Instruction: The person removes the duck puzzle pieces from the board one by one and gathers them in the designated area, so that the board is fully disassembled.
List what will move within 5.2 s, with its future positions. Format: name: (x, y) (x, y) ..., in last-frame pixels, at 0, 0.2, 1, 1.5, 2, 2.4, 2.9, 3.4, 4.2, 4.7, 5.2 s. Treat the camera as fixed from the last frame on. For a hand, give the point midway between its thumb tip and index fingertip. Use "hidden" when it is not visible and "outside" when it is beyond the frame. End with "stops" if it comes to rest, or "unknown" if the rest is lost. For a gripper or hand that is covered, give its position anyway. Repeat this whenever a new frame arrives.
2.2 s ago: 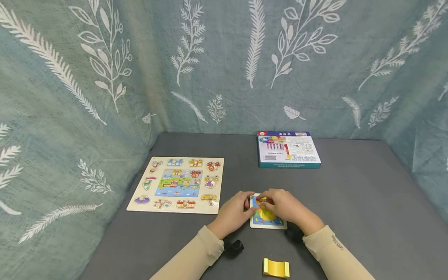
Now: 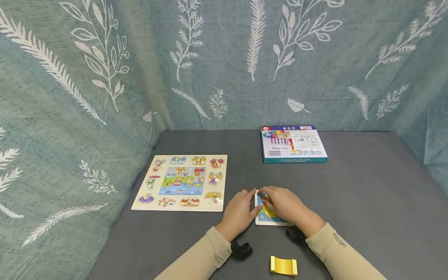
blue corner puzzle piece with orange beak: (261, 198) (261, 198) (262, 198) (262, 198) (263, 197) (267, 194) (304, 187) stops
yellow duck head puzzle piece: (273, 198) (273, 198) (273, 198) (273, 198) (273, 198) (273, 198) (273, 198) (273, 198) (272, 199) (273, 195) (321, 185)
right hand: (251, 196) (251, 196) (254, 196) (251, 196) (250, 195) (257, 189) (290, 183) (287, 184) (254, 201) (257, 194) (303, 184)

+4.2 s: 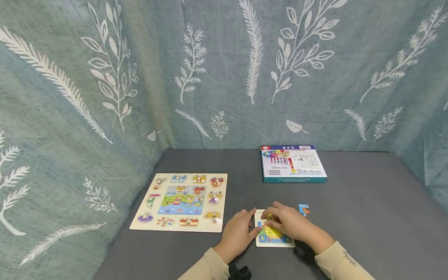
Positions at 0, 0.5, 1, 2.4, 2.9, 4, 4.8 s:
yellow duck head puzzle piece: (272, 218) (273, 214) (321, 204) (325, 210) stops
blue and green corner puzzle piece with pink tip: (282, 216) (282, 216) (282, 216) hidden (283, 217) (341, 200) (343, 210)
right hand: (254, 219) (257, 213) (303, 202) (263, 219) (266, 219) (319, 200) (283, 203)

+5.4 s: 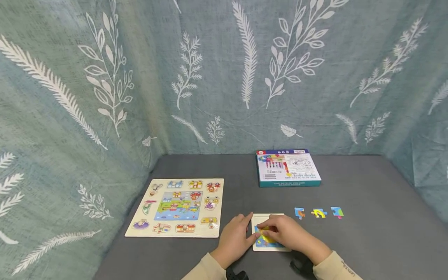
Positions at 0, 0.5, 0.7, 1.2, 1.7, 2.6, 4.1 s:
blue and yellow duck chest puzzle piece: (260, 230) (261, 229) (262, 229) (263, 228) (277, 215) (301, 232) hidden
right hand: (250, 227) (249, 227) (250, 226) (251, 223) (267, 211) (291, 227) (255, 228)

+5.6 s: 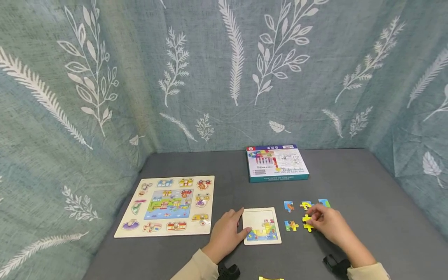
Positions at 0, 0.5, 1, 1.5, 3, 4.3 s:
pink and yellow duck tail puzzle piece: (271, 225) (271, 225) (271, 225) (271, 225) (324, 221) (324, 224)
right hand: (295, 217) (295, 218) (284, 215) (257, 221) (312, 216) (253, 219)

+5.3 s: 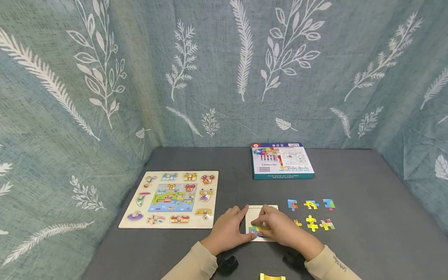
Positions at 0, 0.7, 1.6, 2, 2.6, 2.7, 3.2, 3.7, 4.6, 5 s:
green and blue water corner puzzle piece: (253, 231) (255, 229) (280, 222) (299, 247) stops
yellow and blue duck belly puzzle piece: (265, 231) (265, 231) (265, 231) (265, 231) (265, 231) (265, 231) (264, 229) (277, 224) (315, 251) (315, 252)
right hand: (244, 226) (245, 224) (267, 216) (284, 240) (279, 232) (272, 224) (257, 225) (270, 219) (304, 242) (306, 244)

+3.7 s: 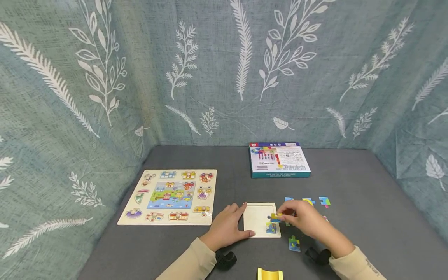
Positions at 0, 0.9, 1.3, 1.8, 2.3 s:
yellow and blue duck belly puzzle piece: (276, 218) (312, 244) (313, 245) hidden hidden
right hand: (268, 216) (301, 238) (303, 240) (264, 217) (261, 227)

